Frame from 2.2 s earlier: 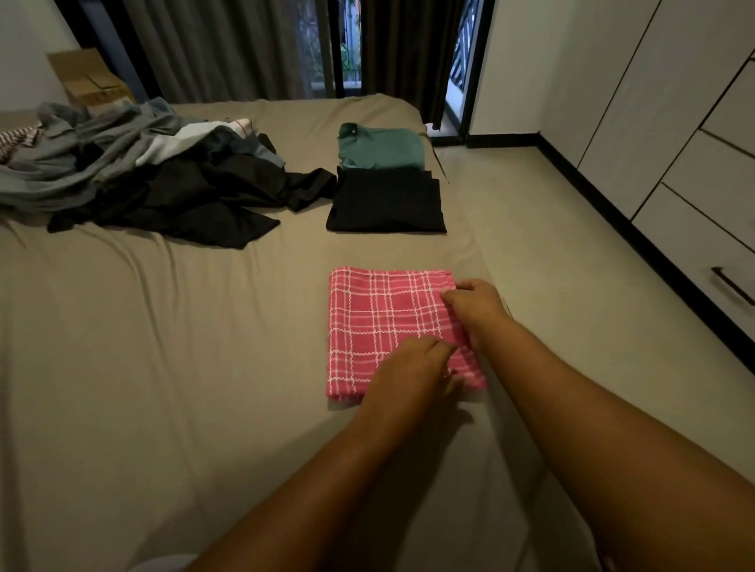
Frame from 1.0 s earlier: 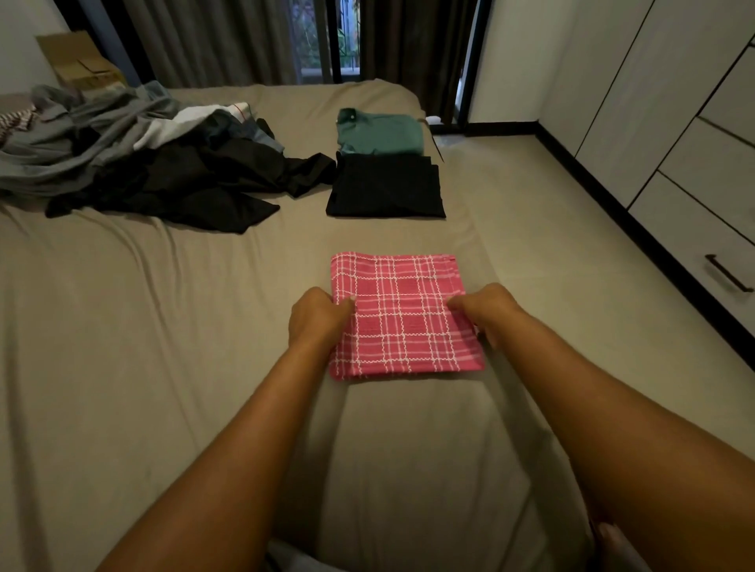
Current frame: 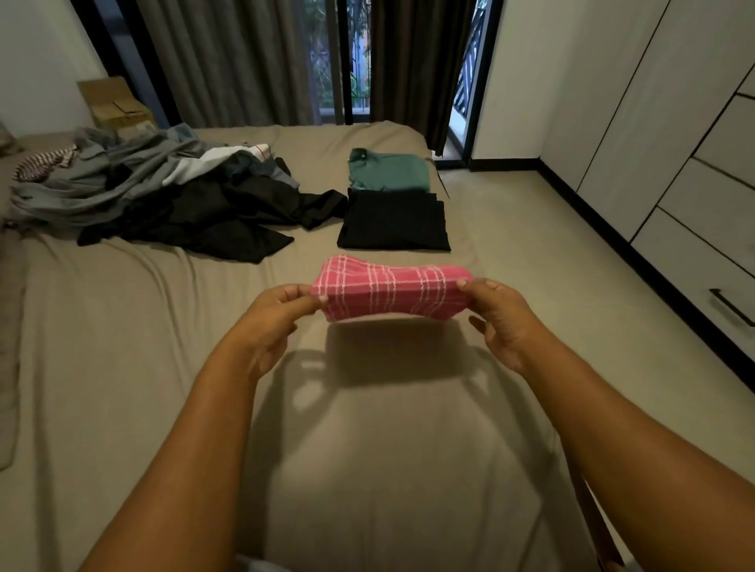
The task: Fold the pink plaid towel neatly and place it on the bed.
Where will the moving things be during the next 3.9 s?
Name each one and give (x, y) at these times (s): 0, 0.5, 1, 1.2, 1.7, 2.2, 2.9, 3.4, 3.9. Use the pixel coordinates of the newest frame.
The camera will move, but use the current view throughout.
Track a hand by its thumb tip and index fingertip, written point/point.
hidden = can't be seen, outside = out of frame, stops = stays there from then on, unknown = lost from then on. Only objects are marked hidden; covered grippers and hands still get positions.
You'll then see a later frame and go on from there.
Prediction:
pink plaid towel: (393, 290) (391, 357) (391, 355) (389, 357) (398, 357) (398, 315) (380, 360) (387, 367) (394, 354)
left hand: (328, 298)/(328, 298) (343, 351)/(326, 372) (382, 343)/(374, 307) (365, 347)/(357, 320) (397, 338)/(379, 314) (379, 291)/(382, 294) (379, 335)/(373, 328) (375, 366)/(348, 346) (387, 329)/(373, 337)
right hand: (460, 283)/(455, 285) (451, 346)/(455, 359) (396, 345)/(405, 312) (388, 362)/(398, 326) (400, 389)/(400, 392) (428, 307)/(424, 295) (404, 352)/(404, 352) (402, 366)/(427, 357) (407, 340)/(414, 338)

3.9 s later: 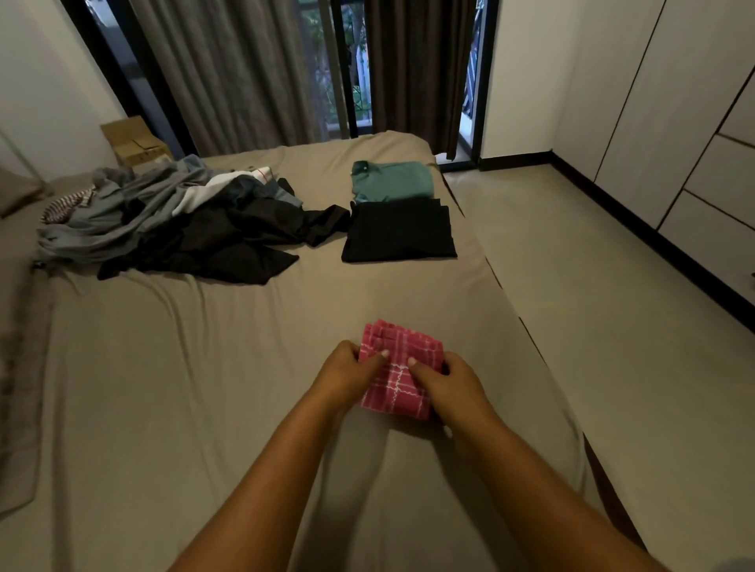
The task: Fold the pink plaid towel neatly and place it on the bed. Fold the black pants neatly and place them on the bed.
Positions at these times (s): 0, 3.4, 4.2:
pink plaid towel: (400, 369) hidden (438, 282)
black pants: (238, 237) (224, 235) (198, 264)
left hand: (390, 343)/(378, 353) (215, 315)/(242, 298) (237, 299)/(234, 295)
right hand: (412, 354)/(420, 351) (215, 257)/(226, 253) (253, 325)/(258, 318)

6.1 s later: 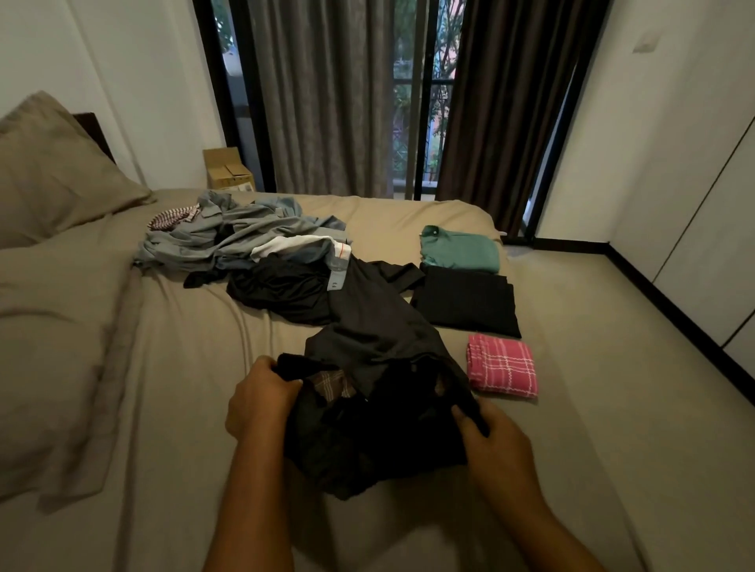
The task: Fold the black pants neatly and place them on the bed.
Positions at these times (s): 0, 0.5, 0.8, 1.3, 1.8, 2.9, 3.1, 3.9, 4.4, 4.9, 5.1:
black pants: (377, 389) (402, 381) (392, 383) (389, 346) (377, 350) (379, 344) (406, 321) hidden outside outside outside
left hand: (300, 379)/(277, 371) (313, 323)/(325, 328) (357, 332)/(355, 369) (363, 357)/(356, 370) (359, 378)/(351, 385) (362, 366)/(349, 373) (352, 365)/(349, 371) unknown
right hand: (457, 406)/(451, 395) (479, 358)/(466, 351) (430, 338)/(422, 337) (387, 346)/(391, 361) (382, 355)/(385, 366) (383, 361)/(386, 367) (418, 340)/(407, 345) unknown

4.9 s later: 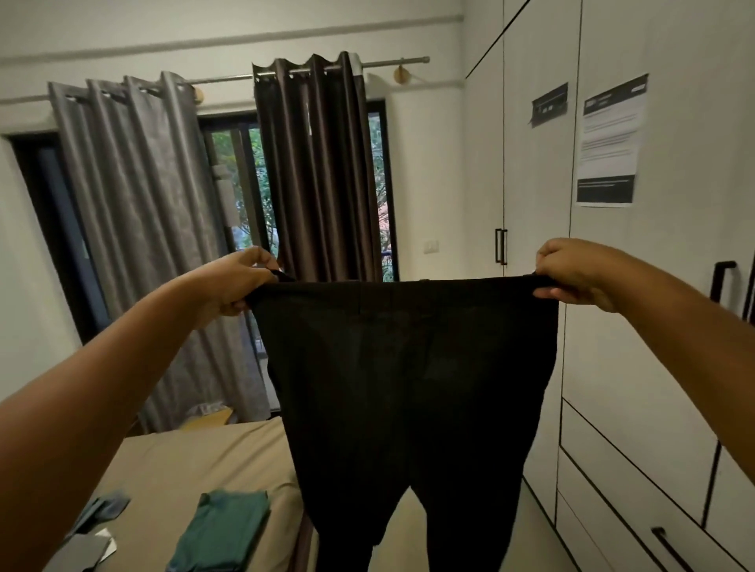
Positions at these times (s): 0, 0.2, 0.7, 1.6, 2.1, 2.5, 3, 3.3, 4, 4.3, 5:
black pants: (413, 419) (389, 404) (383, 409) (380, 387) (398, 402) (403, 405) (345, 471) (318, 515) outside outside hidden
left hand: (272, 278)/(276, 274) (259, 256)/(268, 254) (265, 275)/(267, 293) (257, 252)/(250, 248) (378, 196)/(364, 196) (378, 206)/(385, 194) (384, 255)/(348, 276) (320, 307)/(307, 297) (5, 507)/(16, 471) outside unknown
right hand: (534, 284)/(527, 277) (527, 295)/(519, 295) (497, 270)/(488, 272) (504, 236)/(507, 245) (383, 214)/(383, 204) (382, 236)/(385, 199) (364, 330)/(369, 289) (342, 403)/(332, 383) outside outside outside

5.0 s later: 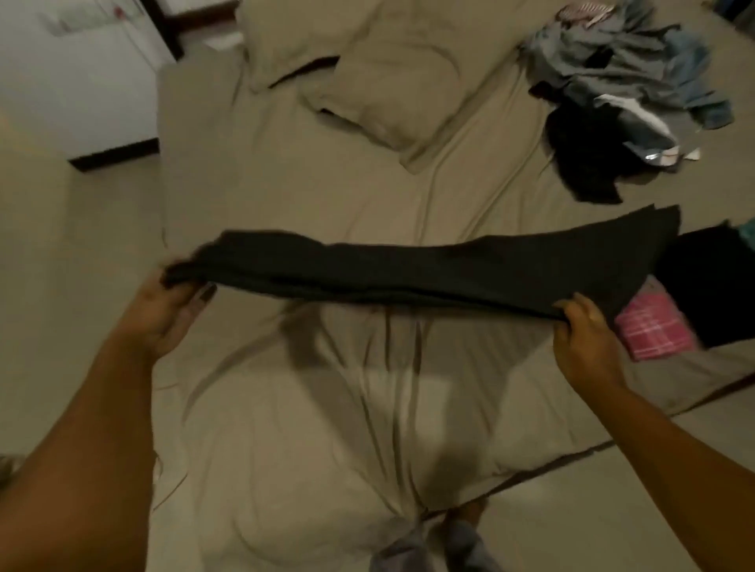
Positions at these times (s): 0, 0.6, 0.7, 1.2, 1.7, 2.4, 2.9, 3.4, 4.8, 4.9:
black pants: (431, 274) (414, 342) (419, 339) (392, 341) (405, 330) (436, 330) (445, 335) (407, 334) (433, 337) (441, 336)
left hand: (203, 305)/(207, 285) (270, 328)/(247, 337) (267, 323)/(245, 331) (376, 319)/(346, 297) (505, 340)/(521, 304) (536, 365)/(531, 337) (391, 338)/(379, 313) (274, 338)/(245, 322) (563, 375)/(555, 338) (573, 378)/(564, 337)
right hand: (553, 336)/(548, 321) (545, 327)/(564, 340) (553, 315)/(554, 332) (530, 314)/(516, 323) (548, 298)/(540, 295) (675, 330)/(680, 336) (421, 348)/(417, 317) (428, 354)/(435, 315) (599, 334)/(607, 349) (607, 326)/(606, 339)

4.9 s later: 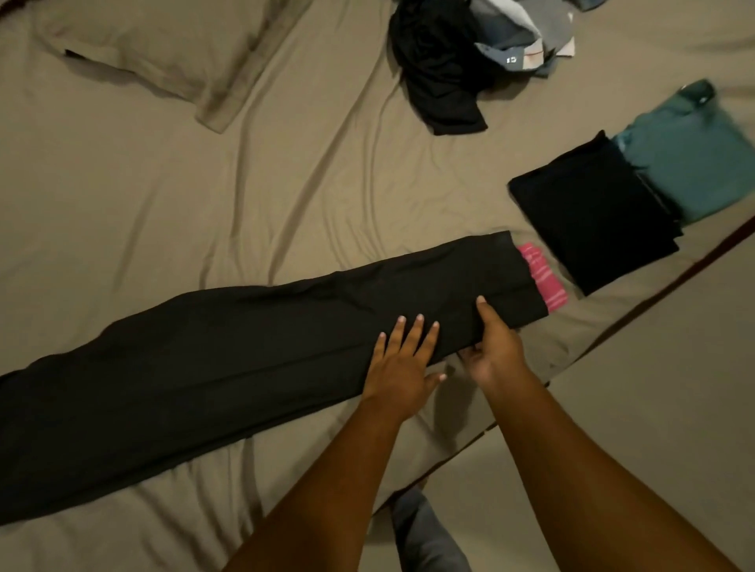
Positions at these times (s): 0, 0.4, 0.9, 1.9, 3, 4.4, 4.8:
black pants: (271, 356) (224, 365) (175, 388) (85, 420) (95, 423) (203, 390) (222, 394)
left hand: (443, 371)/(430, 320) (353, 289)/(383, 282) (249, 351)/(240, 333) (203, 339)/(233, 329) (84, 410)/(50, 387) (154, 381)/(152, 389) (165, 354)/(186, 372)
right hand: (473, 300)/(481, 309) (403, 272)/(424, 232) (338, 341)/(362, 315) (203, 358)/(188, 322) (151, 374)/(188, 365) (196, 456)/(220, 399) (246, 340)/(259, 348)

